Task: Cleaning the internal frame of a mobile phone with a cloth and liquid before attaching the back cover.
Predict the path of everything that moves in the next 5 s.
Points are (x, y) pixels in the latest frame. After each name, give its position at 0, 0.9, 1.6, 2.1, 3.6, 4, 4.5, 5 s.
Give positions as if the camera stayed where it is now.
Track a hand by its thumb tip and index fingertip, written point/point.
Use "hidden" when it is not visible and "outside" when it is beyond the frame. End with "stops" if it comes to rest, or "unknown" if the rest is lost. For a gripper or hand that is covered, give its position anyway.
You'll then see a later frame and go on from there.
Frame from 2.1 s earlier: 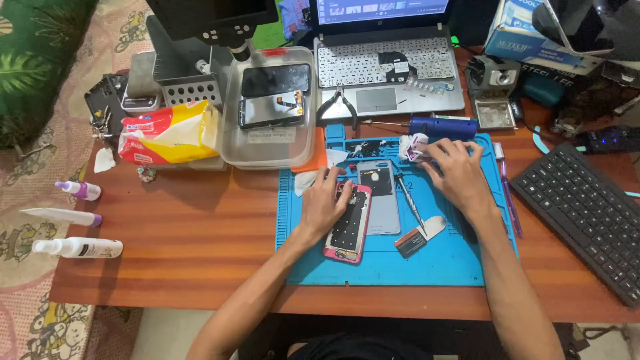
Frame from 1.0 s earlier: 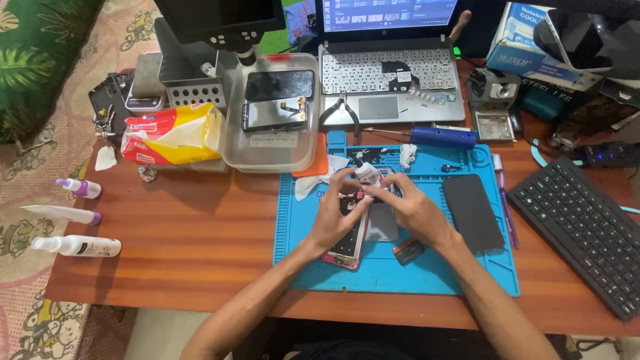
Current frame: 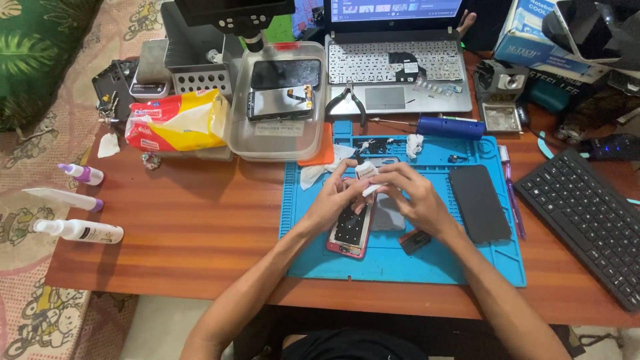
pink phone frame: (352, 222) (352, 222) (352, 222) (352, 222) (352, 222) (357, 218) (362, 207) (360, 198)
small white and purple glue tube: (368, 175) (375, 177) (379, 174) (376, 179) (402, 153) (402, 152) (404, 152) (423, 147)
left hand: (367, 182)/(361, 165) (374, 185)/(375, 181) (362, 178)/(365, 171) (356, 165)/(357, 198) (346, 168)/(345, 165) (378, 212)/(348, 171) (376, 217)/(348, 182) (366, 189)/(357, 170)
right hand: (379, 186)/(369, 180) (374, 190)/(375, 170) (378, 183)/(373, 167) (379, 186)/(372, 173) (410, 160)/(402, 150) (407, 162)/(401, 149) (403, 163)/(404, 148) (418, 154)/(425, 139)

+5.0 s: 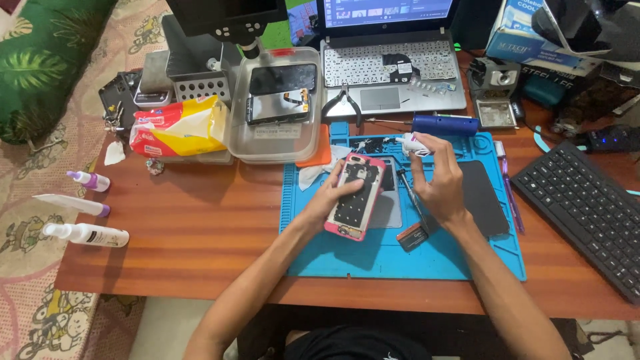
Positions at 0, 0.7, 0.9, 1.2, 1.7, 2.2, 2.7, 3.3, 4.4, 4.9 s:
small white and purple glue tube: (415, 145) (400, 155) (394, 158) (393, 161) (381, 170) stops
left hand: (361, 188)/(352, 171) (342, 168)/(371, 179) (345, 172)/(375, 182) (348, 174)/(378, 184) stops
right hand: (410, 152)/(416, 137) (396, 162)/(396, 141) (392, 164)/(390, 144) (389, 169)/(387, 152) (379, 177)/(377, 163) (378, 177)/(376, 164) (379, 177)/(376, 163) (383, 174)/(379, 162) stops

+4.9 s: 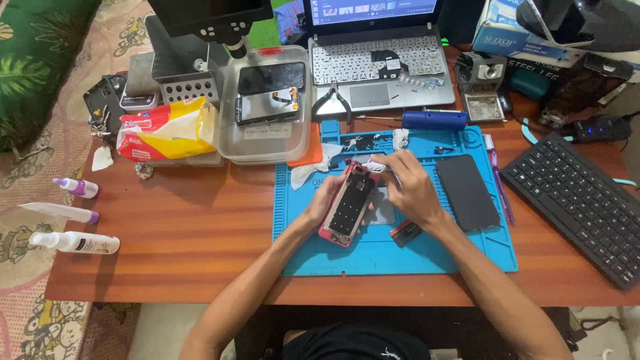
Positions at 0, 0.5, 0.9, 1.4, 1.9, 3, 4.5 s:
left hand: (344, 174)/(373, 184) (342, 174)/(371, 179) (343, 175)/(371, 183) (341, 171)/(372, 185) (340, 172)/(371, 181) (336, 174)/(366, 178) (329, 168)/(360, 176)

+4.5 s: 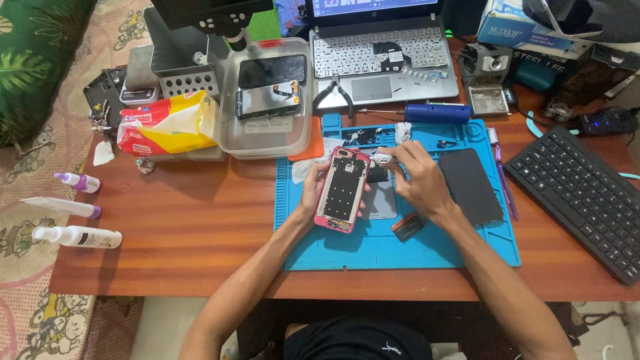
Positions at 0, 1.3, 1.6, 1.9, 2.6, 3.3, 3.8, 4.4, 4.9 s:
pink phone frame: (343, 190) (339, 187) (338, 185) (336, 184) (331, 180) (327, 176) (319, 171) stops
small white and purple glue tube: (382, 158) (377, 160) (375, 162) (374, 166) (366, 174) (364, 180) (358, 187) (358, 189) (357, 193)
left hand: (330, 163)/(361, 170) (325, 162)/(358, 170) (325, 162)/(354, 167) (323, 161)/(351, 166) (319, 159)/(343, 159) (304, 150)/(334, 137) (293, 146)/(324, 135) (293, 146)/(323, 135) (294, 154)/(322, 142)
right hand: (382, 162)/(380, 155) (379, 166)/(377, 158) (377, 169)/(375, 162) (375, 172)/(372, 165) (369, 177)/(366, 174) (365, 183)/(360, 178) (361, 191)/(355, 183) (361, 192)/(357, 187) (362, 195)/(356, 189)

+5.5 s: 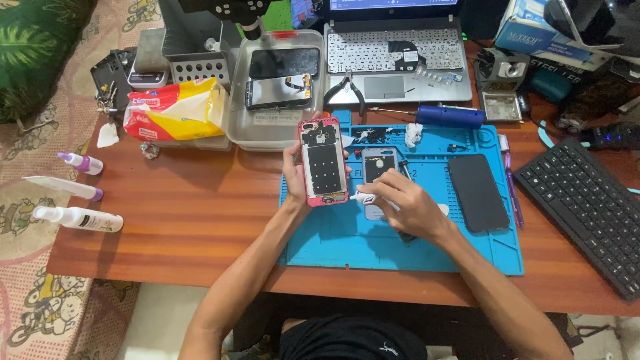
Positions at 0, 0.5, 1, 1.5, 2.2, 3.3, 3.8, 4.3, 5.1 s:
pink phone frame: (324, 162) (326, 163) (329, 165) (333, 167) (341, 169) (348, 173) (351, 176) (355, 180) (358, 183)
small white and purple glue tube: (365, 197) (361, 201) (358, 203) (355, 206) (350, 210) (351, 207) (353, 204) (355, 201) (361, 193)
left hand: (301, 146)/(329, 134) (304, 148)/(332, 138) (309, 149)/(336, 142) (309, 141)/(340, 135) (319, 147)/(343, 125) (325, 150)/(356, 152) (328, 148)/(361, 142) (335, 155)/(364, 153) (341, 158)/(361, 134)
right hand: (369, 199)/(362, 193) (364, 204)/(357, 199) (361, 206)/(354, 200) (358, 208)/(351, 202) (356, 209)/(346, 207) (357, 206)/(348, 203) (358, 202)/(349, 198) (361, 198)/(352, 196) (368, 192)/(359, 189)

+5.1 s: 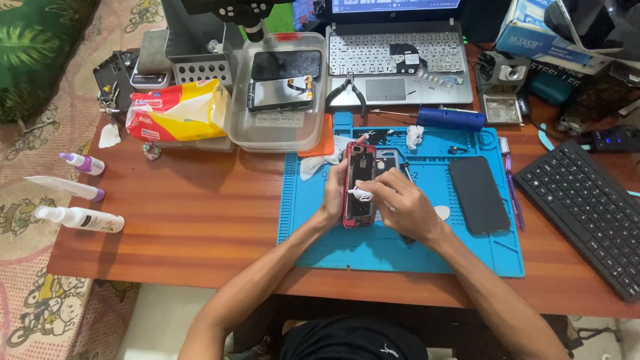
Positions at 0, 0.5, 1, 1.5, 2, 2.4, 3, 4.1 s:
pink phone frame: (360, 184) (362, 186) (364, 189) (367, 193) (369, 195) (368, 196) (370, 199) (356, 184)
small white and purple glue tube: (363, 194) (366, 189) (371, 185) (376, 180) (381, 176) (385, 172) (392, 166) (397, 156)
left hand: (343, 159)/(363, 136) (346, 159)/(367, 135) (351, 162)/(372, 137) (356, 163)/(379, 140) (360, 165)/(385, 144) (360, 165)/(388, 151) (361, 167)/(391, 168) (339, 151)/(368, 135)
right hand: (369, 193)/(360, 190) (374, 189)/(365, 183) (378, 183)/(367, 178) (382, 179)/(371, 173) (387, 175)/(377, 170) (390, 172)/(382, 167) (398, 166)/(389, 158) (399, 160)/(393, 150)

